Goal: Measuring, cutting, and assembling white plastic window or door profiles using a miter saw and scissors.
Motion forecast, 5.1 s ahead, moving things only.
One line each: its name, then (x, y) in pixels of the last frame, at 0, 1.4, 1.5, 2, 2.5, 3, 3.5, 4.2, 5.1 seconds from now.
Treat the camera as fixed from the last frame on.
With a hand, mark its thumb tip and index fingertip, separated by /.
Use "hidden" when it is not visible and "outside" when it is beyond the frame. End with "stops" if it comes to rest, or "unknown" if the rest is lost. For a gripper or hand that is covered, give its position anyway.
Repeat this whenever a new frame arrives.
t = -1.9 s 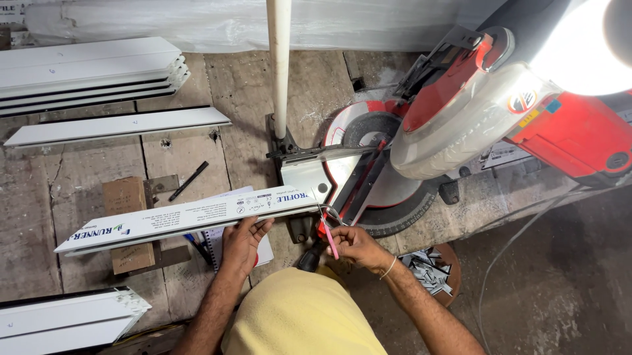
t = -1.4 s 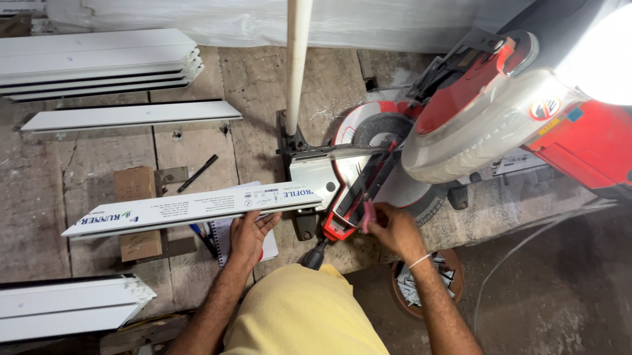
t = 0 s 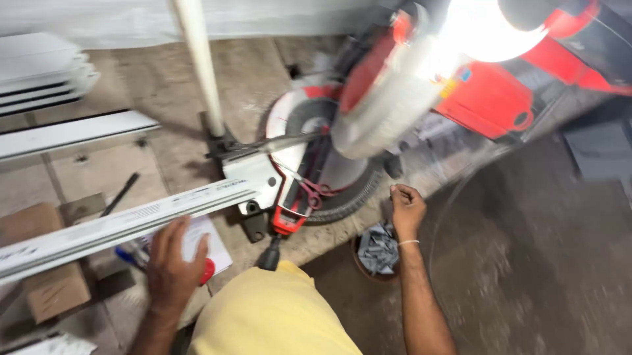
white mitred plastic profile with printed film: (114, 229) (121, 243) (121, 243) (121, 243) (121, 243) (121, 243) (121, 243) (121, 243) (130, 235)
long grey rubber gasket strip: (444, 209) (245, 321) (235, 321) (213, 330) (258, 303) (275, 270) (296, 282) (187, 307) (265, 255)
left hand: (206, 237)/(188, 216) (243, 292)/(243, 286) (237, 304)/(235, 294) (235, 299)/(237, 288) (209, 292)/(207, 281) (196, 294)/(197, 287) (172, 288)/(171, 280) (228, 281)/(223, 286) (159, 246)/(146, 206)
right hand: (391, 188)/(395, 187) (257, 303)/(268, 258) (255, 298)/(254, 274) (250, 307)/(244, 276) (347, 238)/(365, 211) (421, 219)/(434, 204) (456, 203)/(461, 202) (236, 290)/(232, 243) (288, 243)/(290, 238)

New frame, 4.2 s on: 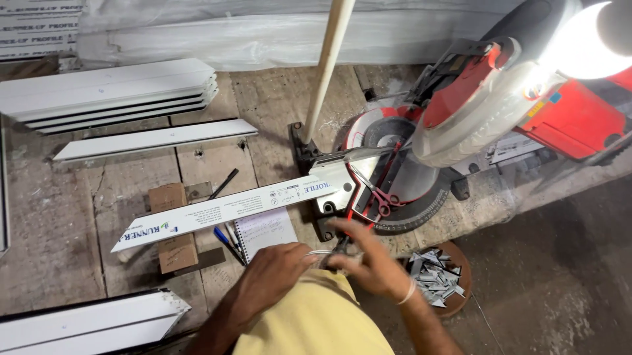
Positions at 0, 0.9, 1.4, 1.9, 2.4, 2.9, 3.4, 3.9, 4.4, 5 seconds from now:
white mitred plastic profile with printed film: (225, 209) (235, 209) (198, 221) (223, 214) (233, 204) (237, 203) (238, 203) (237, 203) (236, 205) (169, 238)
long grey rubber gasket strip: (322, 252) (365, 235) (349, 240) (358, 209) (377, 227) (379, 221) (380, 221) (379, 221) (380, 219) (332, 222)
left hand: (312, 260)/(304, 265) (249, 224)/(247, 188) (195, 213)/(202, 202) (264, 209)/(268, 209) (272, 197)/(278, 204) (272, 194)/(273, 204) (272, 195)/(273, 205) (273, 195)/(271, 207) (270, 198)/(272, 207) (204, 229)/(213, 228)
right hand: (329, 264)/(331, 223) (364, 238)/(366, 234) (348, 241)/(346, 235) (359, 206)/(357, 203) (355, 195)/(351, 194) (358, 195)/(352, 195) (357, 196)/(352, 196) (357, 196)/(353, 196) (355, 194)/(350, 196) (333, 217)/(337, 219)

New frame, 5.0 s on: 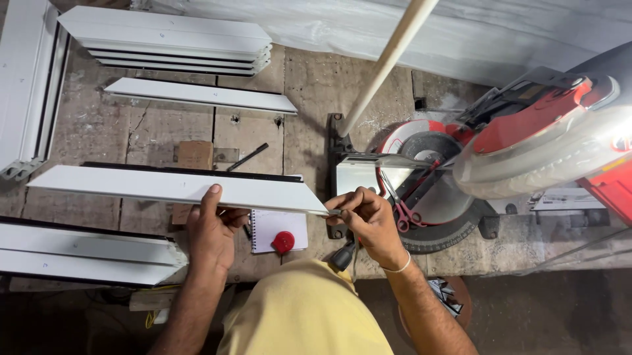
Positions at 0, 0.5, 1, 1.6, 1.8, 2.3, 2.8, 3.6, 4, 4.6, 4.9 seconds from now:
white mitred plastic profile with printed film: (180, 187) (149, 180) (161, 177) (177, 180) (185, 180) (188, 179) (236, 193) (246, 190) stops
long grey rubber gasket strip: (341, 215) (313, 236) (319, 243) (333, 239) (327, 242) (328, 238) (360, 206) (368, 206) (375, 194) (356, 196) (366, 194)
left hand: (215, 188)/(224, 190) (180, 189)/(193, 187) (200, 189)/(209, 188) (217, 191)/(229, 194) (224, 193)/(235, 196) (229, 191)/(238, 195) (284, 187)/(288, 192) (258, 202)/(261, 179) (261, 198)/(265, 178) (261, 197)/(266, 183) (258, 197)/(264, 183)
right hand: (343, 210)/(346, 213) (310, 235)/(318, 237) (309, 250)/(304, 241) (341, 254)/(341, 244) (323, 252)/(325, 242) (328, 249)/(326, 238) (320, 226)/(323, 209) (324, 207)/(329, 195) (298, 216)/(301, 210) (264, 226)/(263, 212) (325, 207)/(329, 199)

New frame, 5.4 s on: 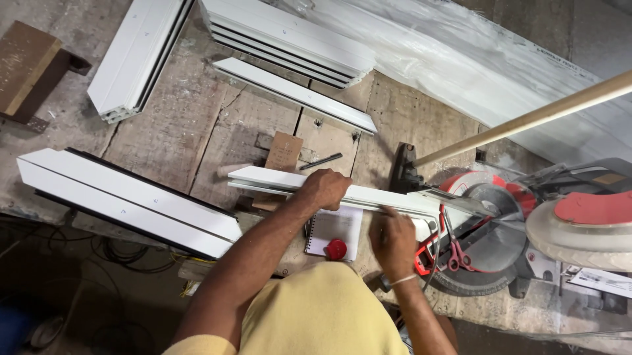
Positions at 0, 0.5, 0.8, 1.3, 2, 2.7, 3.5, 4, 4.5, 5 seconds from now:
white mitred plastic profile with printed film: (328, 193) (327, 193) (328, 193) (321, 188) (354, 195) (364, 193) (367, 191) (360, 189) (360, 187) (313, 56)
pink-handled scissors: (454, 248) (454, 248) (454, 248) (454, 248) (457, 242) (432, 262) (433, 257) (449, 252) (446, 237) (449, 241)
long grey rubber gasket strip: (436, 223) (433, 222) (434, 222) (432, 223) (456, 248) (456, 248) hidden hidden hidden hidden
left hand: (332, 203)/(339, 189) (330, 204)/(338, 189) (331, 205)/(339, 189) (329, 199)/(340, 185) (369, 215)/(377, 192) (374, 212)/(382, 209) (370, 213)/(378, 211) (370, 213)/(373, 209) (349, 205)/(355, 182) (294, 78)/(252, 64)
right hand: (375, 225)/(380, 220) (379, 220)/(383, 214) (380, 222)/(383, 213) (380, 220)/(385, 216) (463, 259)/(471, 253) (443, 278)/(429, 273) (439, 267)/(429, 260) (452, 265)/(442, 255) (458, 254)/(464, 242) (460, 256)/(464, 242)

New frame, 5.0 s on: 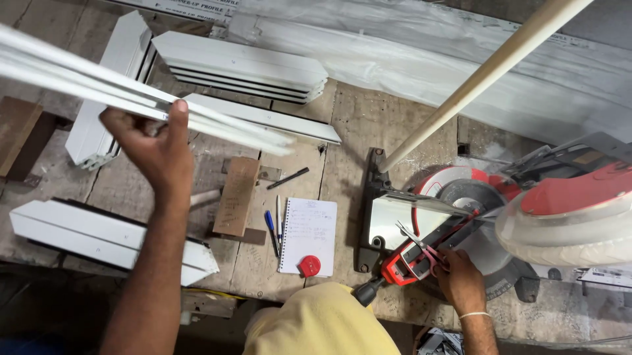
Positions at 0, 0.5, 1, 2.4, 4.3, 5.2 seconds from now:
white mitred plastic profile with printed film: (128, 97) (245, 133) (256, 128) (243, 113) stops
pink-handled scissors: (426, 249) (425, 242) (421, 233) (427, 243) (409, 300) (409, 300)
left hand: (183, 112)/(135, 107) (247, 122)/(219, 133) (258, 126)/(225, 136) (182, 184)/(153, 185) outside outside

